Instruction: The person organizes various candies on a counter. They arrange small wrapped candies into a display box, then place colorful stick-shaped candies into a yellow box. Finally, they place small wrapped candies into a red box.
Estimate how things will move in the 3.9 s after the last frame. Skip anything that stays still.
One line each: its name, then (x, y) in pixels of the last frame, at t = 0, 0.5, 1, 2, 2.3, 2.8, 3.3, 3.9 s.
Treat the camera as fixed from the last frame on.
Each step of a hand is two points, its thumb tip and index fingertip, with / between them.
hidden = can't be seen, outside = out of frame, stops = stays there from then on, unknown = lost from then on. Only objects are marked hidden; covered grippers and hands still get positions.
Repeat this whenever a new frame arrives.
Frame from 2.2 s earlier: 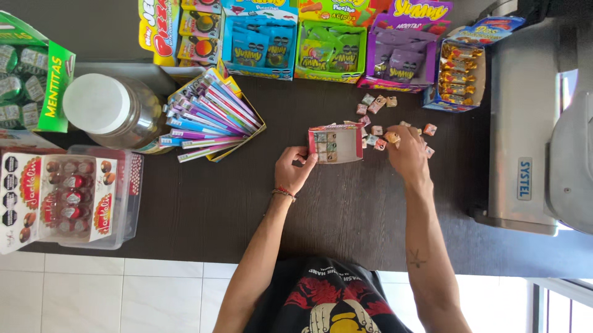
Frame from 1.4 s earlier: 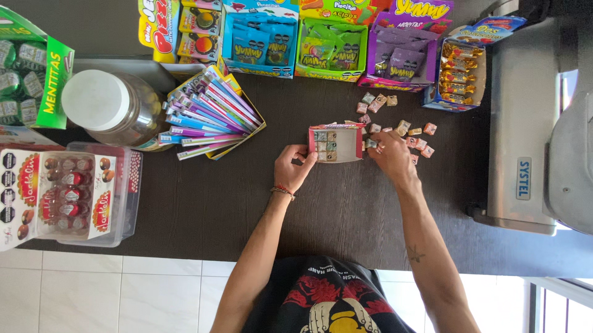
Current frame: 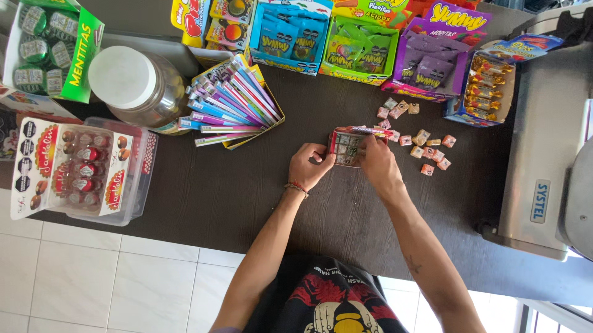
right hand: (360, 157)/(364, 147) (368, 151)/(373, 141) (368, 154)/(371, 152) (371, 154)/(370, 149) (369, 155)/(370, 159) (363, 152)/(367, 151) (362, 160)/(365, 162) (358, 165)/(356, 163)

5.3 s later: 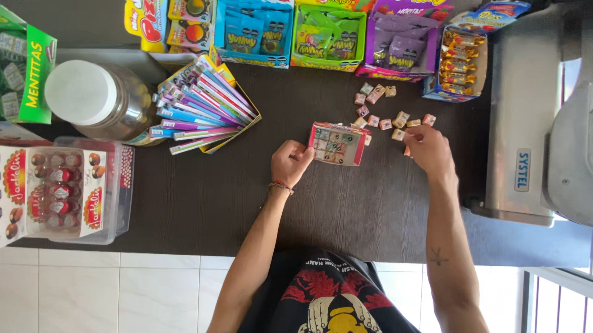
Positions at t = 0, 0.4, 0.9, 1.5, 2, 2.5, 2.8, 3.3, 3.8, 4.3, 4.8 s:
small red candy display box: (337, 144) (329, 141) (327, 136) (323, 134) (318, 131) (317, 129) stops
left hand: (314, 149)/(306, 152) (306, 151)/(300, 162) (307, 151)/(300, 162) (309, 149)/(297, 163) (327, 138)/(325, 144) (323, 133)/(322, 140) (320, 134)/(326, 132) (330, 138)/(336, 129) (322, 132)/(331, 125) (323, 127)/(328, 121) (325, 127)/(329, 124)
right hand: (407, 137)/(408, 131) (378, 141)/(380, 130) (354, 135)/(364, 117) (354, 131)/(362, 118) (332, 145)/(335, 130) (325, 137)/(332, 127) (330, 139)/(331, 124) (342, 136)/(343, 124) (340, 156)/(334, 136) (337, 156)/(332, 135) (341, 161)/(334, 141)

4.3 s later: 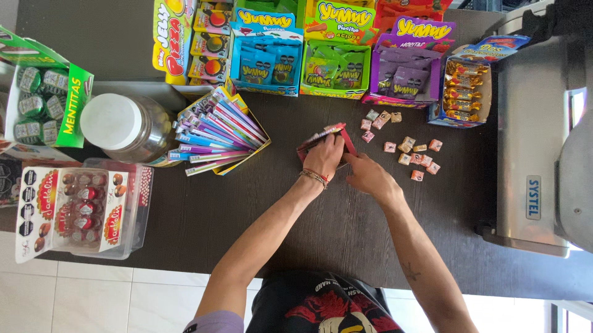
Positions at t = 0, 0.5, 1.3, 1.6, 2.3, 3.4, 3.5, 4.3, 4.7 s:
left hand: (334, 150)/(338, 145) (335, 150)/(339, 147) (334, 156)/(334, 153) (338, 145)/(340, 145) (338, 145)/(342, 143) (341, 147)/(339, 147) (340, 148)/(338, 147) (336, 153)/(339, 142) (339, 156)/(347, 157)
right hand: (347, 178)/(342, 157) (350, 183)/(344, 163) (351, 183)/(343, 163) (350, 185)/(344, 166) (353, 184)/(343, 163) (353, 183)/(345, 162) (353, 184)/(345, 161) (364, 134)/(364, 136) (344, 153)/(352, 145)

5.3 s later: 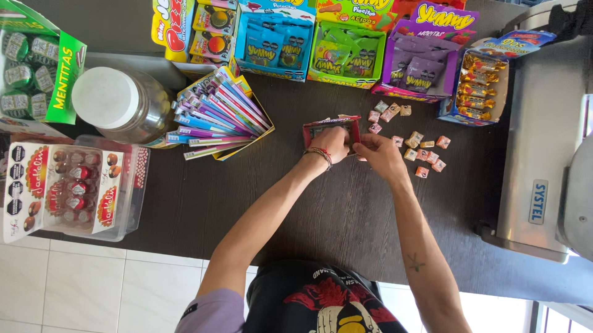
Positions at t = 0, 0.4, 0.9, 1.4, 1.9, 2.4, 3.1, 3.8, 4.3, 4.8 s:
small red candy display box: (332, 138) (330, 139) (330, 139) (324, 138) (324, 138) (324, 138) (324, 138) (323, 136) stops
handful of pink wrapped candies: (429, 162) (429, 162) (432, 161) (424, 153) (402, 160) (396, 168) (322, 143) (310, 139) hidden hidden
handful of yellow wrapped candies: (413, 146) (413, 146) (413, 146) (412, 151) (397, 156) (385, 161) (308, 154) (306, 162) stops
left hand: (347, 148)/(349, 151) (354, 148)/(352, 149) (344, 152)/(342, 149) (393, 164)/(410, 136) (387, 163)/(395, 146) (376, 169)/(379, 158) (310, 160)/(306, 149) (303, 168)/(304, 150) stops
right hand: (351, 146)/(356, 139) (351, 147)/(355, 140) (421, 149)/(438, 136) (402, 163)/(426, 145) (392, 164)/(401, 150) (391, 177)/(392, 158) (317, 153)/(315, 135) (313, 144)/(312, 135) (305, 143)/(302, 131) (305, 141)/(307, 138)

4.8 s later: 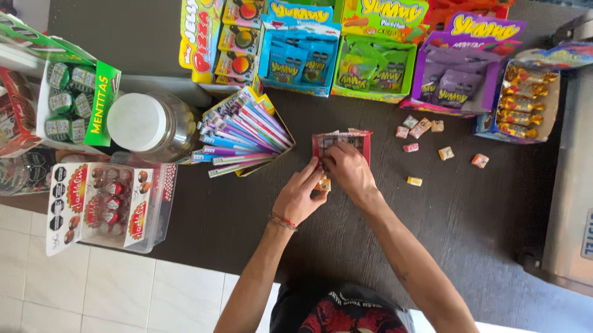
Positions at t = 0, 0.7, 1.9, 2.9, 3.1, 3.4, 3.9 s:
handful of yellow wrapped candies: (323, 183) (323, 183) (317, 158) (311, 157) (314, 156) hidden hidden
left hand: (322, 190)/(322, 172) (321, 190)/(321, 171) (323, 163)/(319, 152) (316, 161)/(311, 150) (314, 161)/(312, 148) (332, 154)/(340, 142) (327, 158)/(327, 152)
right hand: (325, 159)/(328, 156) (334, 158)/(332, 153) (327, 159)/(328, 147) (336, 153)/(335, 148) (342, 156)/(340, 151) (333, 143)/(334, 150) (343, 145)/(350, 143)

